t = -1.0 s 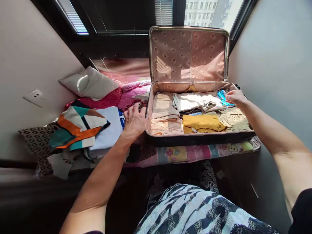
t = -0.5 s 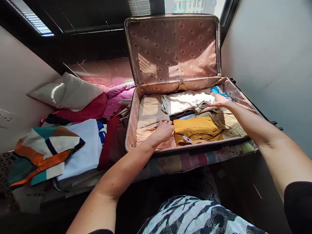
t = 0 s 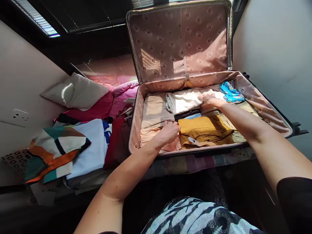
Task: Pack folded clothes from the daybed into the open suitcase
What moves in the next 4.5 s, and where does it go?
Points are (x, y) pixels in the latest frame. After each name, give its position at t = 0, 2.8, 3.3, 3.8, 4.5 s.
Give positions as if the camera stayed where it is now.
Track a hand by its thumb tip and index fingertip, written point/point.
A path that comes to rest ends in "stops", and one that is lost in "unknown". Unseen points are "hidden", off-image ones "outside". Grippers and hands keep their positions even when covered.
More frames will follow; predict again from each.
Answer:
light grey folded garment: (185, 101) outside outside (18, 175) (18, 175)
left hand: (177, 133)/(178, 132) outside outside (1, 175)/outside (161, 133)/(160, 122)
right hand: (202, 106)/(199, 100) (149, 148)/(151, 134) unknown

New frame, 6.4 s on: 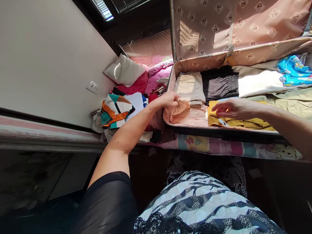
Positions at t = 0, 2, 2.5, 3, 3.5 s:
mustard yellow garment: (234, 116) hidden (235, 112) (239, 112) outside
peach garment: (186, 114) (195, 117) (194, 116) (192, 115) (191, 114)
left hand: (178, 105)/(177, 106) (195, 117)/(191, 119) unknown

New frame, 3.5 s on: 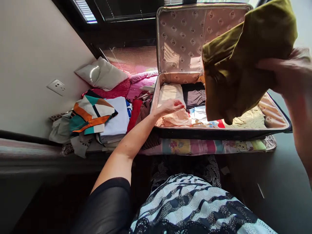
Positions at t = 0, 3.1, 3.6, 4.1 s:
mustard yellow garment: (244, 62) (131, 117) stops
peach garment: (175, 118) (172, 114) (169, 101) (182, 106)
left hand: (186, 108)/(184, 109) (173, 108)/(171, 108) (163, 90)/(163, 91) (173, 107)/(170, 108)
right hand: (250, 65)/(252, 60) (180, 125)/(181, 123) (179, 109)/(177, 109) (181, 90)/(181, 92)

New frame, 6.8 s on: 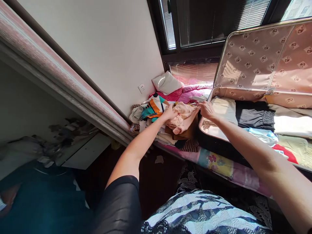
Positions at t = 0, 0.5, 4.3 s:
peach garment: (181, 116) (185, 119) (197, 112)
left hand: (177, 112)/(175, 104) (185, 120)/(183, 110) (247, 149)/(252, 144)
right hand: (201, 108)/(195, 106) (223, 111)/(221, 108) (261, 142)/(262, 131)

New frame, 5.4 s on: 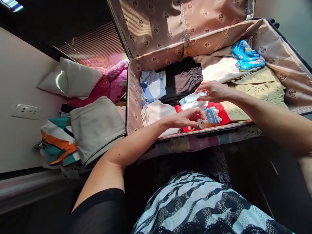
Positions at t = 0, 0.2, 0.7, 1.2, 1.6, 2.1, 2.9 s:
left hand: (206, 129)/(203, 122) (206, 129)/(206, 119) (201, 134)/(206, 128) (196, 129)/(202, 129) (189, 108)/(195, 106) (184, 102)/(186, 97) (194, 117)/(195, 98)
right hand: (198, 101)/(199, 96) (202, 122)/(198, 121) (216, 129)/(212, 133) (211, 132)/(208, 138) (206, 115)/(202, 112) (192, 105)/(192, 98) (195, 100)/(194, 96)

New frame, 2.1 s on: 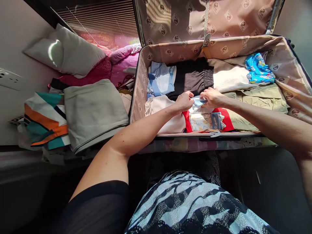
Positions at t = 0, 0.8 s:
left hand: (191, 103)/(194, 98) (199, 120)/(203, 100)
right hand: (197, 107)/(198, 100) (205, 102)/(203, 98)

